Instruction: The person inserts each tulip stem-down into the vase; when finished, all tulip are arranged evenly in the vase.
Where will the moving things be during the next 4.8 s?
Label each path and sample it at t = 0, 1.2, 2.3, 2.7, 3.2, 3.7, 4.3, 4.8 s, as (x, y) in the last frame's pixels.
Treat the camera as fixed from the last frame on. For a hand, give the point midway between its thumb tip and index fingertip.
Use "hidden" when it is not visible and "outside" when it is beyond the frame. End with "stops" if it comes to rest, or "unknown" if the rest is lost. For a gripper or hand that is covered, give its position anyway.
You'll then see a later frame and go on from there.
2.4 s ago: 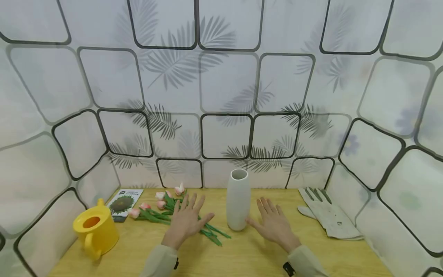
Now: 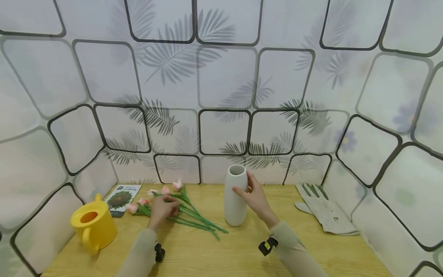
pale pink tulip: (177, 206) (171, 186) (173, 154) (177, 149) (194, 142) (210, 144) (230, 149) (238, 152)
left hand: (178, 201) (169, 178) (170, 147) (177, 143) (195, 139) (210, 141) (231, 153) (237, 158)

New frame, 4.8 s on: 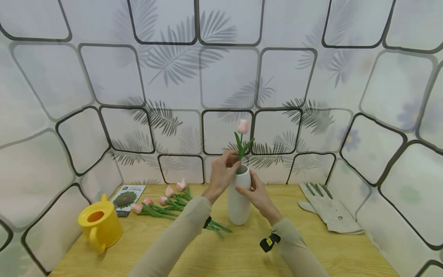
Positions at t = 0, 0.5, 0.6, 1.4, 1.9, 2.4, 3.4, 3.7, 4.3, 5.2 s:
pale pink tulip: (241, 152) (243, 155) (244, 155) (241, 161) stops
left hand: (240, 158) (242, 162) (242, 163) (231, 164) (211, 171) (192, 178) (191, 196) stops

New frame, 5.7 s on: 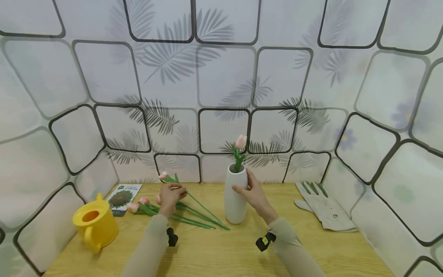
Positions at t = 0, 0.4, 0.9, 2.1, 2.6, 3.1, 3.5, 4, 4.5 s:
open pink and white tulip: (187, 193) (184, 181) (183, 169) (188, 138) (198, 135) (213, 139) (221, 142) (228, 149) (233, 154)
left hand: (184, 186) (182, 174) (182, 162) (190, 134) (202, 133) (217, 139) (225, 147) (232, 156) (234, 160)

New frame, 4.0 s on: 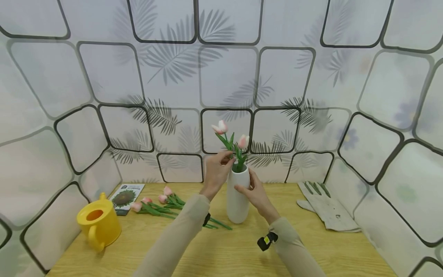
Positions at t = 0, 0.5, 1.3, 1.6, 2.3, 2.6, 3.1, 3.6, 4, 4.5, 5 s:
open pink and white tulip: (230, 149) (235, 154) (237, 159) stops
pink and white tulip: (163, 215) (163, 215) (163, 215) (163, 215) (163, 215) (163, 215) (163, 215) (163, 215) (163, 215) (165, 233) (166, 227)
left hand: (234, 156) (237, 160) (235, 161) (230, 163) (198, 172) (189, 179) (181, 192) (172, 203) (166, 209) (163, 212) (163, 202)

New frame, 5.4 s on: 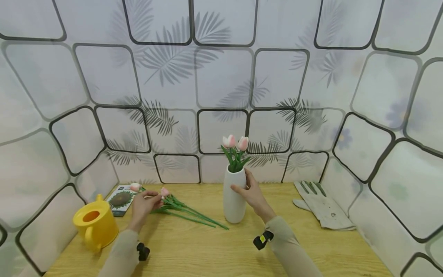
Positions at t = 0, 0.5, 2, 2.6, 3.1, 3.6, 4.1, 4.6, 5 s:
pink and white tulip: (161, 201) (161, 187) (177, 155) (185, 145) (198, 139) (212, 141) (222, 151) (228, 154) (230, 154)
left hand: (160, 194) (161, 184) (175, 149) (183, 142) (198, 138) (218, 144) (227, 155) (230, 159) (231, 160)

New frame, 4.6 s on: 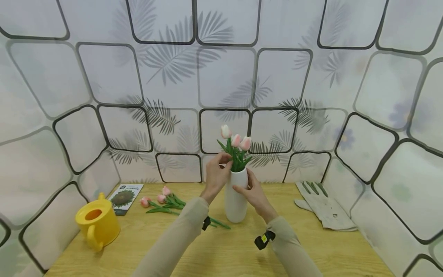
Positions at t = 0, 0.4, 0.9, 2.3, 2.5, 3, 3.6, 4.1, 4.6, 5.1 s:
pink tulip: (170, 212) (170, 212) (170, 212) (170, 212) (170, 212) (170, 212) (172, 216) (171, 221) (169, 208) (171, 197)
left hand: (232, 159) (233, 160) (231, 161) (203, 187) (196, 189) (181, 196) (171, 206) (170, 210) (168, 198) (168, 186)

